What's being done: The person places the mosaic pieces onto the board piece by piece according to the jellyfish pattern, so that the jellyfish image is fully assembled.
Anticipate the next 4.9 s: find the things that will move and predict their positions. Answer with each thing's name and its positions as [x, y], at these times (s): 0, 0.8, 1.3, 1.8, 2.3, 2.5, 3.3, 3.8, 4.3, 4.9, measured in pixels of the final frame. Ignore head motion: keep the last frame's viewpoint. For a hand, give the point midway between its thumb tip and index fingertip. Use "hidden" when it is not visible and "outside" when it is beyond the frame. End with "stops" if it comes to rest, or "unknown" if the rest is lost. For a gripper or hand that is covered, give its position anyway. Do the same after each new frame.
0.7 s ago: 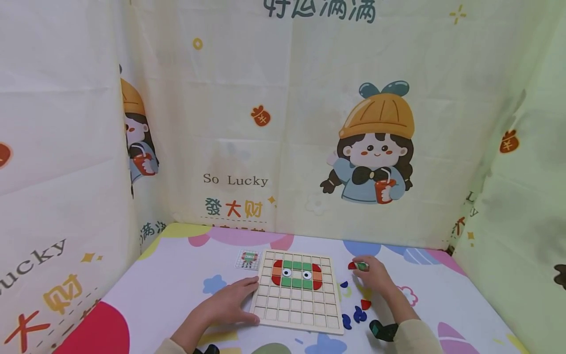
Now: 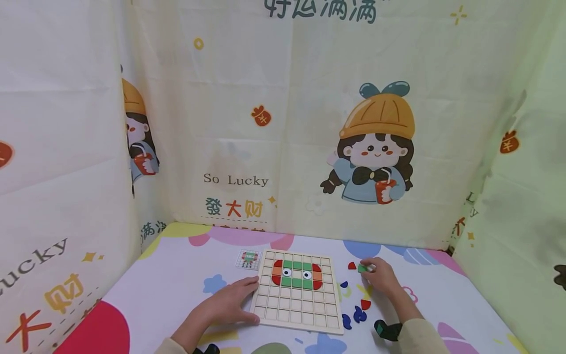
green square mosaic tile: [363, 268] [340, 267] [309, 284] [296, 292] stops
right hand: [363, 271] [342, 273] [315, 289] [297, 298] [296, 299] [296, 300] [338, 275] [350, 271] [349, 275] [345, 276]

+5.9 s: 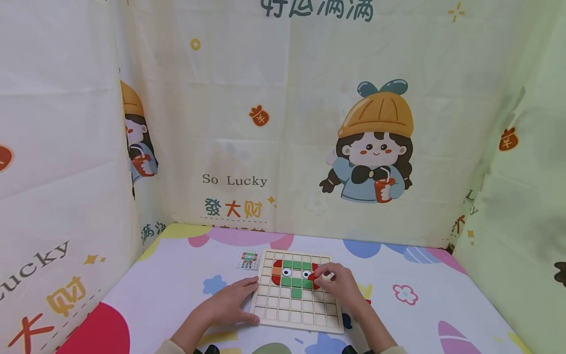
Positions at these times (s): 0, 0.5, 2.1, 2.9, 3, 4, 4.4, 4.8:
red quarter-circle mosaic tile: [312, 277] [296, 283] [285, 293] stops
right hand: [315, 282] [297, 287] [287, 294] [316, 282] [327, 284] [364, 304] [356, 300] [359, 302]

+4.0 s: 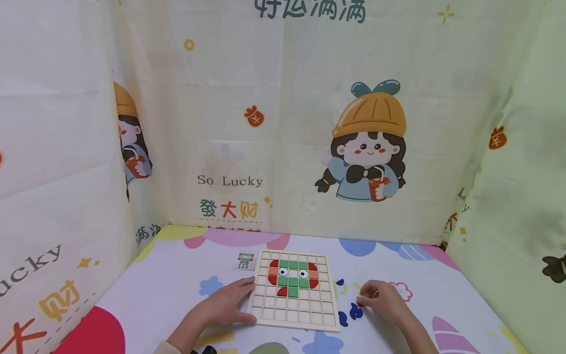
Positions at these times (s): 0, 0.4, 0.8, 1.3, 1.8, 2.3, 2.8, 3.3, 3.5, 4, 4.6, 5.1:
red quarter-circle mosaic tile: [360, 301] [356, 299] [354, 298] [355, 296] [352, 294] [348, 293] [329, 293] [310, 293] [306, 292] stops
right hand: [360, 302] [352, 298] [355, 300] [355, 301] [351, 300] [348, 299] [327, 297] [308, 299] [305, 298] [302, 298] [323, 289] [337, 285]

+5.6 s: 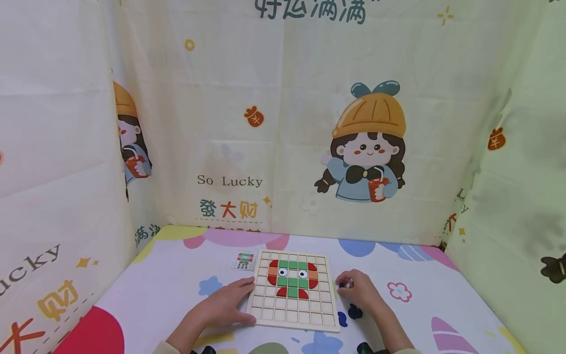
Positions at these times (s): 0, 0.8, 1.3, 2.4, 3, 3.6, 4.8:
blue semicircle mosaic tile: [341, 284] [341, 285] [323, 292] [304, 303] stops
right hand: [338, 290] [339, 290] [321, 297] [303, 308] [327, 300] [353, 310] [355, 316]

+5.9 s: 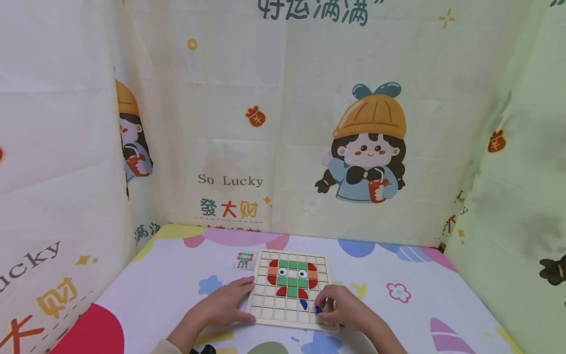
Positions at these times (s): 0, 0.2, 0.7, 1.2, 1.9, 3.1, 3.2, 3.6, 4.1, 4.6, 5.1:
blue semicircle mosaic tile: [318, 310] [312, 312] [305, 314] stops
blue semicircle mosaic tile: [350, 313] [350, 313] [350, 313] [350, 313] [350, 313] [347, 309] [347, 309] [346, 310] [346, 309] [347, 307] [341, 303]
right hand: [316, 317] [309, 320] [303, 322] [308, 315] [347, 308] [348, 314] [348, 314] [346, 316] [346, 316] [348, 315] [339, 310]

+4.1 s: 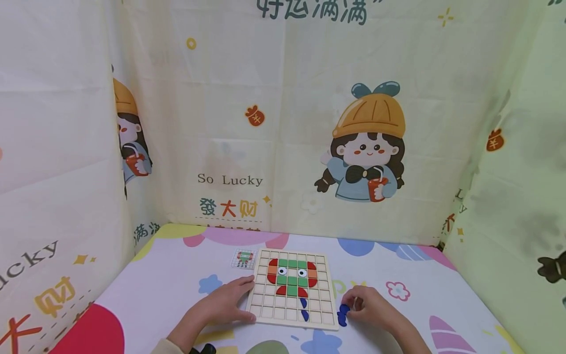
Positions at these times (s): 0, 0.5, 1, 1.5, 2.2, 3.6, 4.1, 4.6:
blue semicircle mosaic tile: [346, 308] [347, 306] [340, 302] [324, 300] [302, 299] [292, 302] stops
right hand: [346, 314] [348, 313] [339, 308] [322, 307] [298, 306] [293, 305] [315, 298] [339, 306]

